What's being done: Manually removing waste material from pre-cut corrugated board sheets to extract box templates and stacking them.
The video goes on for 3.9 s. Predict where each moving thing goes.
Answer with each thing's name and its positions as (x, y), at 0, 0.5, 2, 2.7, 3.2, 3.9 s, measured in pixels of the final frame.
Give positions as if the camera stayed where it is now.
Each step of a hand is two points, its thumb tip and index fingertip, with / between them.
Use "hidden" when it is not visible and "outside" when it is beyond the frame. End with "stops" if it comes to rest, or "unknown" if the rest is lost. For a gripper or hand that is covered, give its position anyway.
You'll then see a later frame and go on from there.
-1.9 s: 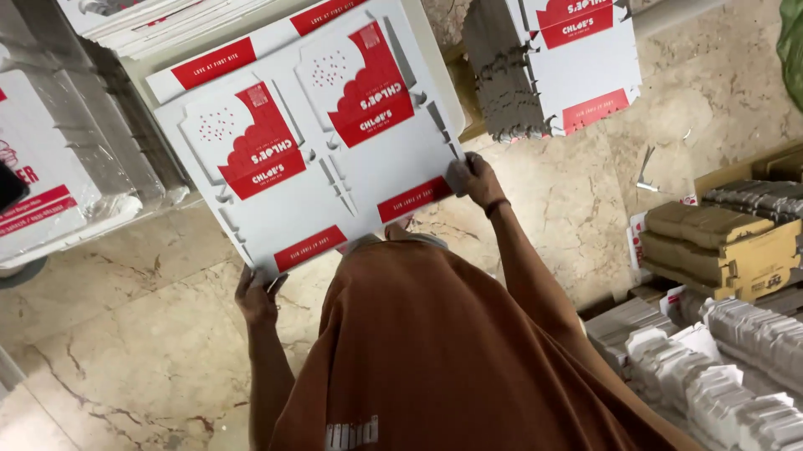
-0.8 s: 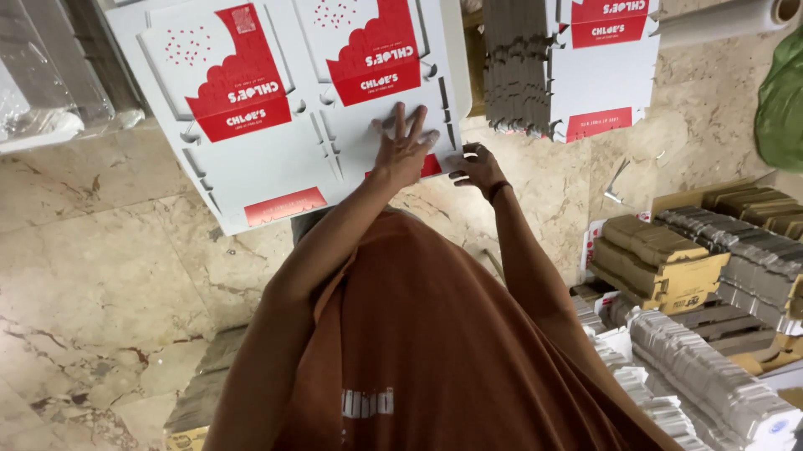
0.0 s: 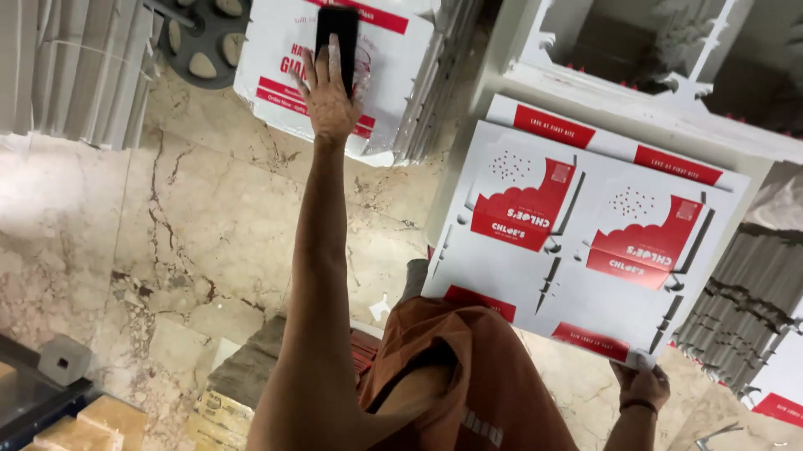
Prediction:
red and white Chloe's box template bunch: (627, 263) (631, 258) (597, 233) (605, 234) (614, 257) (602, 240)
red and white Chloe's box template bunch: (508, 231) (508, 225) (497, 212) (499, 215) (494, 229) (495, 211)
white cardboard waste frame bunch: (565, 247) (568, 240) (533, 216) (543, 218) (542, 238) (538, 222)
left hand: (366, 81)/(334, 38) (531, 247)/(550, 237) (636, 325)/(658, 291) (640, 333)/(647, 297) (358, 96)/(324, 65) (465, 192)/(473, 165)
right hand: (641, 351)/(646, 352) (652, 359)/(654, 355) (642, 339)/(648, 365) (659, 353)/(650, 360) (553, 403)/(548, 416) (567, 320)/(567, 329)

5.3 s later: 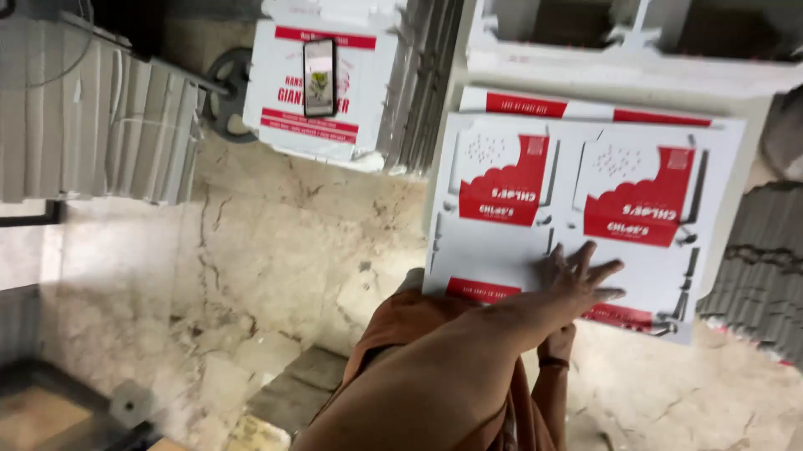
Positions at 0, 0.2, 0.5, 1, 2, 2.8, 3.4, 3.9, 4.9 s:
red and white Chloe's box template bunch: (627, 229) (635, 223) (643, 223) (654, 217) (667, 220) (724, 239) outside outside outside
red and white Chloe's box template bunch: (497, 210) (503, 204) (502, 205) (503, 204) (509, 203) (542, 209) (527, 204) (525, 202) (484, 199)
white cardboard waste frame bunch: (560, 220) (563, 215) (558, 214) (552, 213) (560, 211) (575, 207) (554, 202) (551, 203) (537, 210)
left hand: (549, 300)/(586, 258) (585, 268)/(611, 249) (611, 275)/(638, 280) (596, 271)/(658, 272) (625, 309)/(639, 291) (720, 342)/(703, 325) (706, 337)/(697, 321) (708, 324)/(714, 297) (462, 267)/(453, 257)
right hand: (489, 212)/(491, 208) (511, 197)/(514, 195) (557, 285)/(550, 288) (571, 285)/(563, 292) (664, 312)/(637, 318) (704, 297)/(684, 300) outside outside outside

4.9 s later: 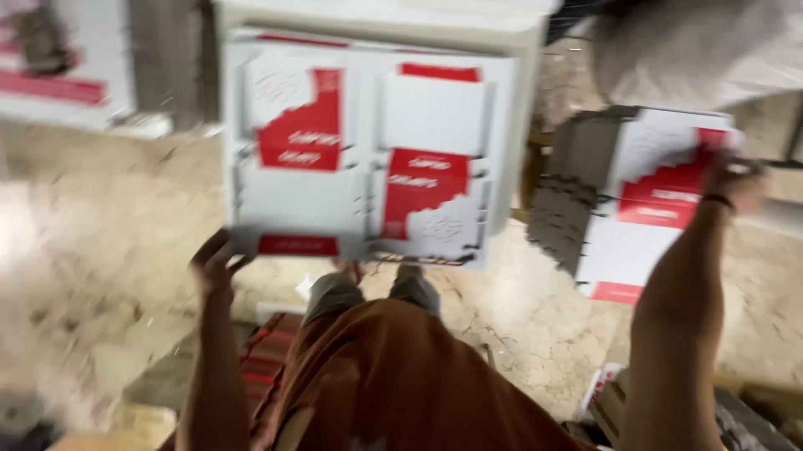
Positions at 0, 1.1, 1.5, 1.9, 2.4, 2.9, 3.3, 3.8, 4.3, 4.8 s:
red and white Chloe's box template bunch: (659, 207) (396, 303) stops
red and white Chloe's box template bunch: (299, 158) (286, 158) (305, 163) (307, 167) (306, 164) (299, 169) (306, 172) stops
white cardboard waste frame bunch: (365, 163) (347, 171) (366, 172) (363, 173) (365, 171) (354, 176) (362, 180) (377, 179) (364, 181) (379, 176)
left hand: (242, 243)/(236, 233) (223, 235)/(204, 198) (359, 243)/(329, 181) (348, 233)/(330, 177) (324, 252)/(345, 211) (311, 244)/(344, 215) (332, 252)/(344, 202) (331, 241)/(350, 206) (323, 231)/(347, 203) (304, 253)/(326, 219)
right hand: (732, 144)/(740, 157) (337, 241)/(341, 240) (351, 248)/(355, 260) (358, 252)/(353, 248) (355, 250)/(366, 254) (349, 262)/(352, 273) (347, 237)/(375, 246) (357, 248)/(376, 253) (356, 262)/(366, 263) (470, 267)/(482, 282)

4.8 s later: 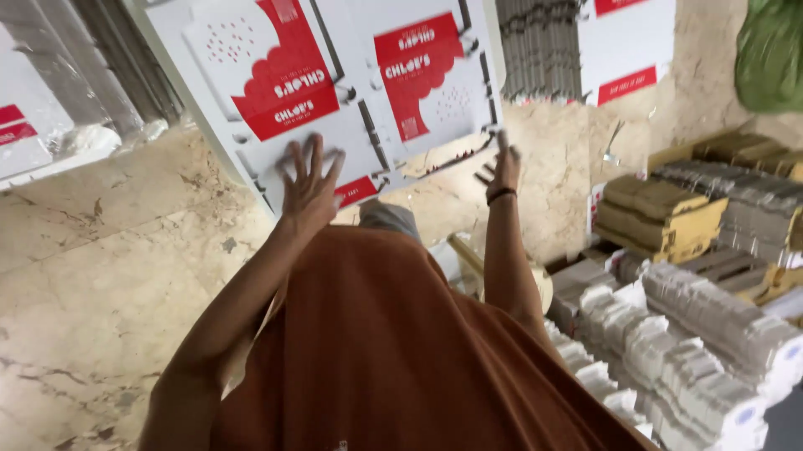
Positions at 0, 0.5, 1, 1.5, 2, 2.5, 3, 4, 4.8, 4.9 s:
white cardboard waste frame bunch: (360, 90) (353, 81) (357, 93) (368, 121) (375, 125) (384, 138) (387, 150) (393, 161) (356, 95) (352, 87)
left hand: (338, 200)/(340, 155) (326, 219)/(343, 171) (331, 208)/(368, 183) (320, 180)/(366, 178) (309, 193)/(364, 179) (310, 198)/(340, 185) (285, 184)/(343, 173) (284, 176)/(345, 175) (309, 186)/(331, 153) (283, 177)/(268, 134)
right hand: (497, 124)/(505, 140) (485, 118)/(508, 107) (366, 195)/(364, 201) (363, 182)/(371, 194) (360, 203)/(362, 201) (325, 210)/(329, 226) (287, 225)/(285, 231) (300, 210)/(287, 227) (301, 220)/(281, 244) (300, 233)/(296, 255)

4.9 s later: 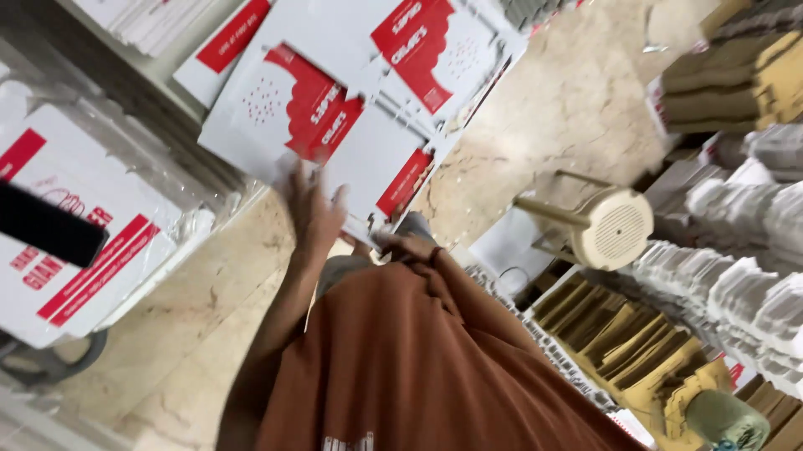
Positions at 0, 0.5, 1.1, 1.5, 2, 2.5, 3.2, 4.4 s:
white cardboard waste frame bunch: (373, 88) (370, 90) (372, 87) (373, 86) (372, 82) (375, 81) (386, 71) outside
left hand: (347, 187)/(323, 154) (314, 185)/(268, 174) (292, 190)/(272, 182) (340, 178)/(289, 157) (325, 198)/(303, 167) (325, 195)/(306, 171) (297, 185)/(291, 158) outside
right hand: (379, 233)/(383, 256) (462, 19)/(473, 0) outside (467, 5)/outside outside outside outside outside

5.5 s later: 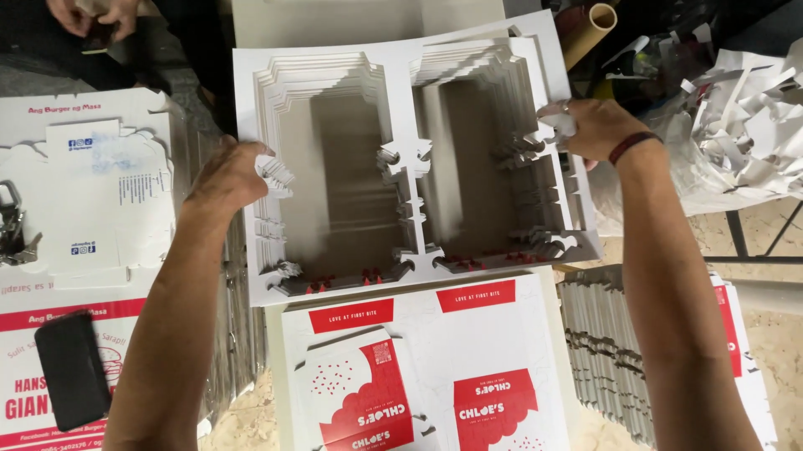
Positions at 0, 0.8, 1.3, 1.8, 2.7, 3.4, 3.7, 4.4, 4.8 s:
red and white Chloe's box template bunch: (370, 432) (370, 432) outside outside outside (693, 392) stops
white cardboard waste frame bunch: (406, 153) (407, 360) stops
flat printed Chloe's sheet bunch: (427, 382) (427, 382) (427, 382) (427, 382) (427, 382) (409, 354) (421, 336) (425, 338) (423, 345)
left hand: (258, 188)/(268, 155) (227, 266)/(209, 241) (342, 384)/(341, 344) outside outside outside outside outside outside
right hand: (558, 148)/(553, 127) (626, 240)/(607, 247) outside outside outside (661, 429)/(663, 435) (539, 428)/(551, 431) (555, 437)/(567, 438) (551, 447)/(562, 440)

